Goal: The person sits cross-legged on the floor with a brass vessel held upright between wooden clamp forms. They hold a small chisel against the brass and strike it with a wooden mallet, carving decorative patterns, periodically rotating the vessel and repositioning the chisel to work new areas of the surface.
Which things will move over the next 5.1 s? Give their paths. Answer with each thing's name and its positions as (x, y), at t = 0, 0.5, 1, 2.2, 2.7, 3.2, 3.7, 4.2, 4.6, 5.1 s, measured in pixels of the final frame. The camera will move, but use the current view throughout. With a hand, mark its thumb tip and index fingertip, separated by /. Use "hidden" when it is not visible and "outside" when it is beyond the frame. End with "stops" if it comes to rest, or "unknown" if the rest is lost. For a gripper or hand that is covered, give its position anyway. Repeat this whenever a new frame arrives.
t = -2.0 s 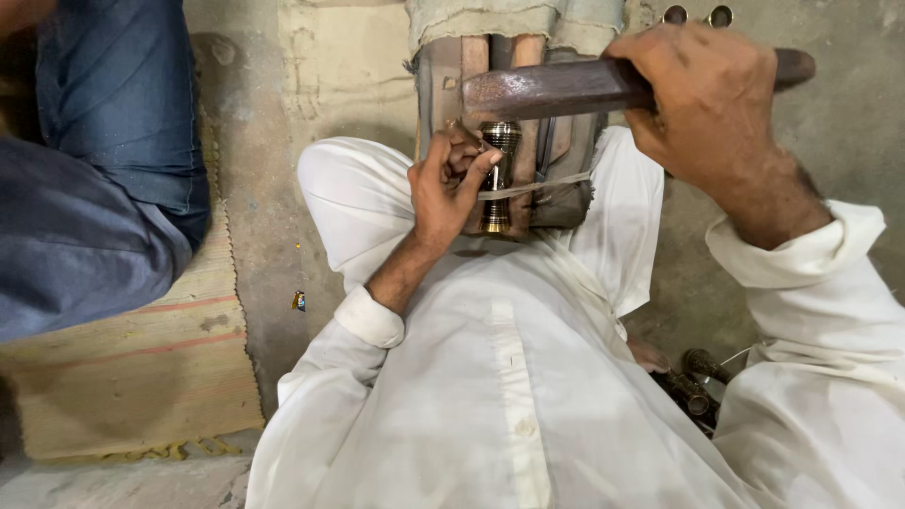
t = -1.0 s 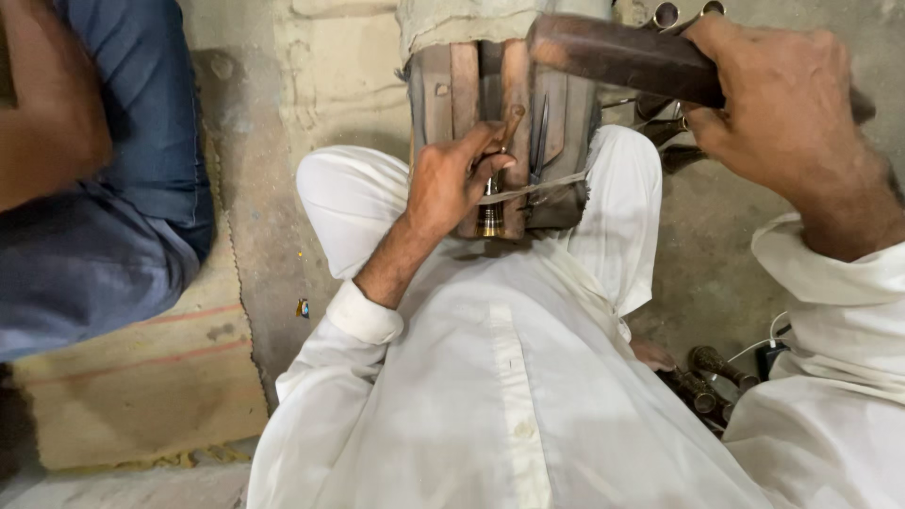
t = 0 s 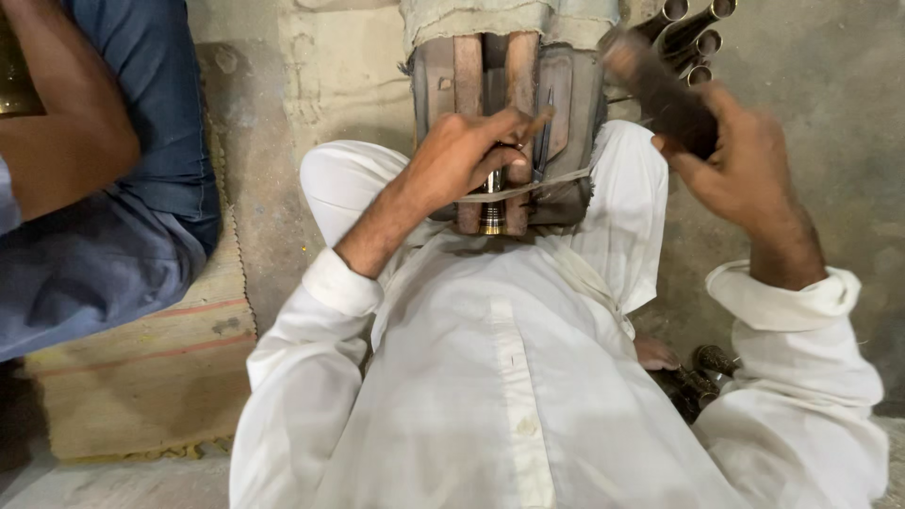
dark wooden mallet stick: (673, 106) (671, 152) (672, 134) (685, 56) (647, 57) (669, 58) (688, 75) (672, 124) (686, 130) (686, 90)
small chisel: (532, 131) (546, 146) (536, 134) (485, 129) (468, 140) (482, 130) (477, 131) (531, 139) (528, 133) (510, 129)
left hand: (523, 154)/(523, 129) (526, 163)/(539, 137) (523, 157)/(525, 136) (499, 157)/(487, 129) (494, 153)/(470, 153) (501, 156)/(482, 131) (494, 149)/(477, 137) (521, 161)/(514, 143) (518, 155)/(515, 135) (510, 150)/(506, 124)
right hand: (661, 141)/(683, 105) (670, 163)/(686, 139) (669, 147)/(673, 117) (648, 64)/(630, 34) (637, 57)/(624, 42) (649, 76)/(631, 40) (642, 84)/(643, 48) (660, 133)/(668, 101) (675, 134)/(675, 105) (672, 105)/(658, 62)

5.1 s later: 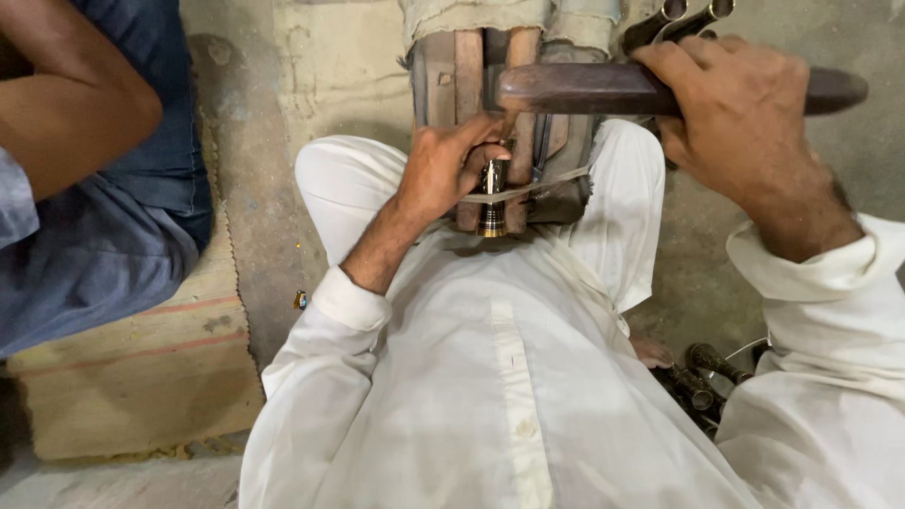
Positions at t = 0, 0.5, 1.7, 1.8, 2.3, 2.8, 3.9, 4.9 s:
dark wooden mallet stick: (682, 91) (634, 36) (671, 61) (677, 70) (714, 107) (697, 76) (572, 193) (511, 206)
small chisel: (506, 127) (467, 132) (472, 129) (487, 128) (516, 137) (516, 135) (429, 142) (453, 159)
engraved brass vase: (495, 177) (495, 177) (495, 177) (495, 177) (495, 177) (495, 177) (495, 177) (497, 143)
left hand: (506, 149)/(502, 122) (492, 150)/(470, 147) (489, 149)/(483, 130) (499, 150)/(490, 130) (505, 158)/(506, 134) (508, 159)/(510, 131) (454, 166)/(446, 152) (464, 194)/(467, 172)
right hand: (668, 106)/(654, 62) (608, 47)/(582, 23) (644, 82)/(627, 47) (644, 89)/(630, 47) (707, 121)/(691, 78) (700, 103)/(720, 76) (550, 211)/(560, 163) (501, 218)/(514, 193)

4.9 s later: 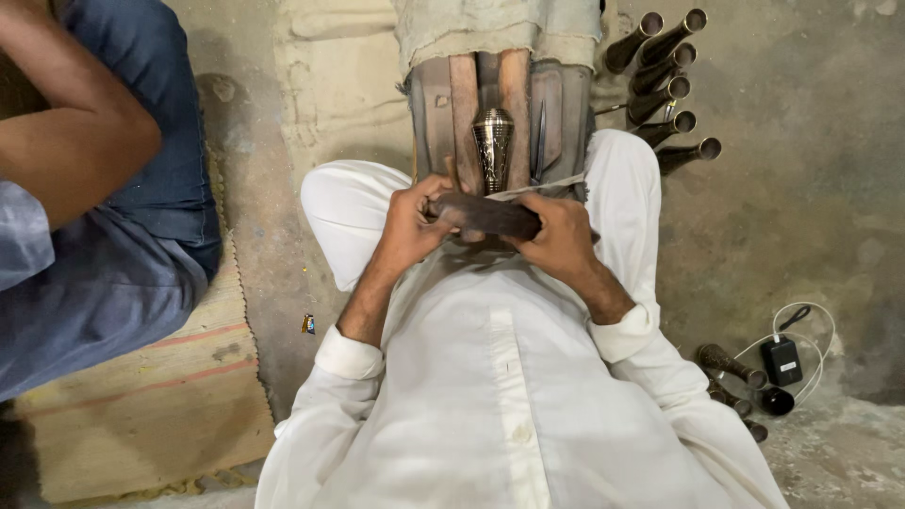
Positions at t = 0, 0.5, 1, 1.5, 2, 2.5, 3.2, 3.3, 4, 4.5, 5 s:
dark wooden mallet stick: (509, 221) (610, 200) (617, 178) (609, 99) (641, 63) (677, 117) (673, 145) (650, 178) (646, 175) (669, 172) (639, 193)
small chisel: (450, 178) (423, 158) (453, 150) (461, 153) (489, 145) (516, 139) (538, 157) (539, 157) (534, 154) (535, 162) (483, 120)
engraved brass vase: (493, 160) (487, 177) stops
left hand: (463, 212)/(465, 190) (450, 186)/(441, 160) (481, 163)/(459, 153) (488, 166)/(471, 152) (496, 165)/(482, 144) (510, 166)/(507, 139) (515, 177)/(528, 155) (511, 176)/(524, 159) (515, 178)/(526, 147) (509, 175)/(527, 153) (497, 155)/(500, 117)
right hand: (501, 233)/(512, 208) (580, 197)/(584, 184) (591, 194)/(588, 172) (578, 99)/(569, 76) (642, 93)/(645, 36) (666, 136)/(665, 95) (653, 173)/(680, 149) (653, 187)/(659, 165) (646, 199)/(658, 168) (662, 183)/(680, 161) (633, 209)/(632, 169)

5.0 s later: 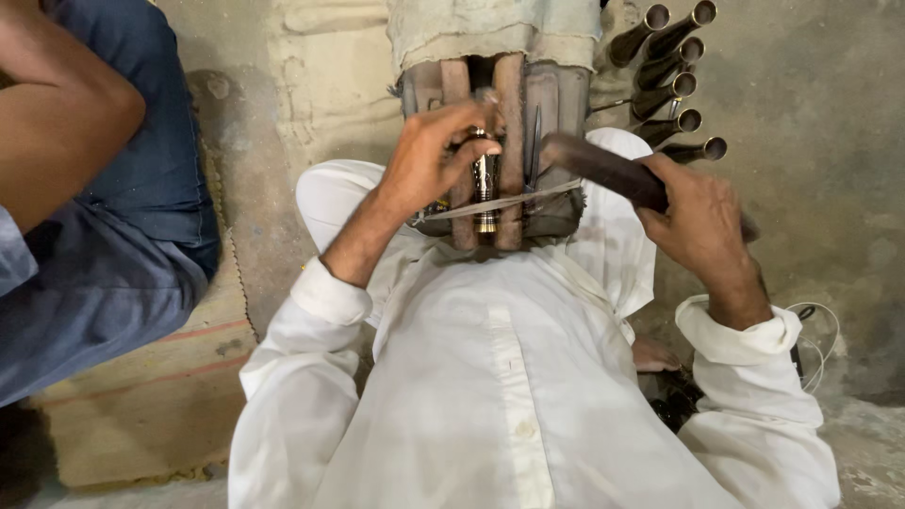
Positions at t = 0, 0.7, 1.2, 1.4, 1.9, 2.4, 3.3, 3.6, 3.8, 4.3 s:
dark wooden mallet stick: (643, 187) (602, 96) (671, 89) (672, 94) (683, 111) (671, 144) (679, 126) (675, 117) (675, 133) (628, 138)
small chisel: (484, 113) (459, 136) (497, 123) (508, 126) (528, 125) (539, 138) (531, 136) (525, 136) (520, 135) (475, 89)
left hand: (498, 148)/(500, 110) (486, 150)/(468, 137) (505, 147)/(495, 111) (507, 153)/(506, 110) (515, 153)/(521, 120) (519, 164)/(527, 133) (513, 157)/(521, 132) (510, 159)/(514, 130) (507, 157)/(506, 133) (488, 126)/(485, 97)
right hand: (637, 202)/(637, 162) (594, 94)/(606, 64) (647, 102)/(637, 55) (657, 109)/(644, 61) (686, 135)/(683, 91) (665, 155)/(671, 122) (675, 145)/(691, 113) (673, 125)/(678, 92) (668, 147)/(664, 106) (612, 177)/(627, 150)

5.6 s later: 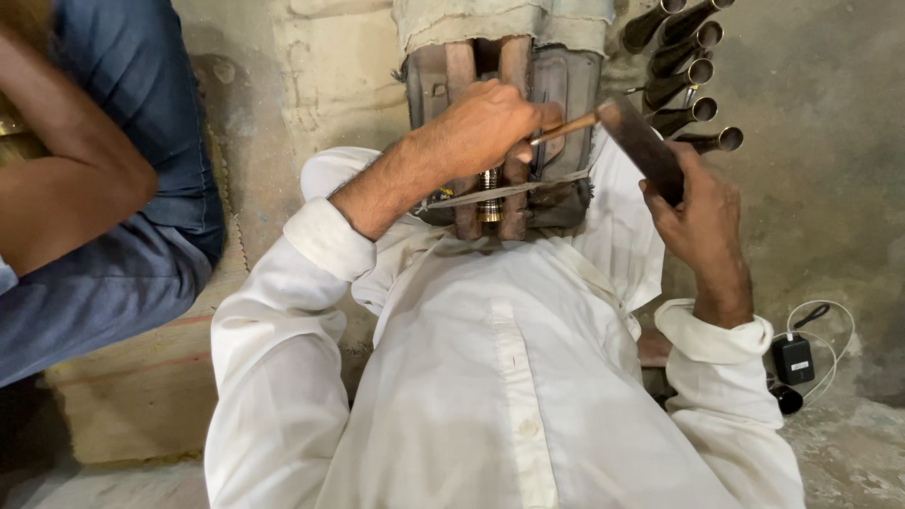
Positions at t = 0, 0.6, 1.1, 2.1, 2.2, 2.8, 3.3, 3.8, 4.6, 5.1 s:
dark wooden mallet stick: (651, 158) (650, 103) (678, 116) (643, 105) (637, 83) (712, 77) (705, 59) (699, 71) (704, 57) (691, 41)
small chisel: (563, 130) (500, 119) (498, 93) (468, 108) (470, 107) (536, 101) (535, 100) (529, 93) (521, 97) (500, 87)
left hand: (534, 150)/(549, 123) (506, 141)/(493, 114) (506, 127)/(494, 93) (494, 127)/(475, 110) (494, 129)/(476, 111) (526, 128)/(518, 104) (523, 128)/(516, 103) (523, 123)/(511, 101) (522, 124)/(519, 88) (510, 120)/(503, 80)
right hand: (643, 185)/(662, 144) (645, 113)/(659, 80) (664, 127)/(667, 94) (632, 116)/(631, 81) (635, 85)/(634, 61) (694, 100)/(694, 58) (696, 86)/(722, 54) (688, 90)/(687, 52) (693, 81)/(688, 35) (675, 64)/(687, 20)

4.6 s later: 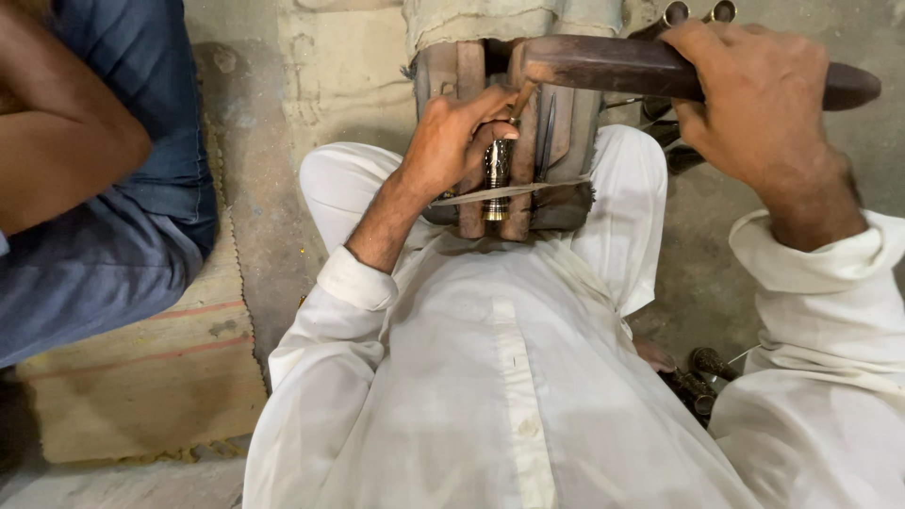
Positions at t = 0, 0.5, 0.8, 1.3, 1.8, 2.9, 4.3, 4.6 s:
dark wooden mallet stick: (699, 72) (687, 57) (699, 54) (663, 29) (704, 40) (731, 8) (600, 177) (583, 159)
small chisel: (520, 102) (499, 92) (508, 95) (489, 98) (501, 87) (497, 83) (421, 189) (423, 179)
thin grey strap: (512, 191) (512, 191) (512, 191) (512, 191) (512, 191) (512, 191) (503, 182) (502, 173)
left hand: (520, 129)/(518, 94) (508, 124)/(502, 84) (508, 127)/(508, 93) (504, 119)/(491, 97) (505, 119)/(505, 84) (498, 124)/(496, 95) (438, 202)/(429, 176) (446, 196)/(431, 174)
right hand: (687, 95)/(684, 50) (671, 77)/(685, 35) (679, 82)/(670, 29) (671, 60)/(673, 11) (706, 72)/(690, 24) (677, 45)/(664, 0) (562, 188)/(576, 163) (549, 175)/(558, 170)

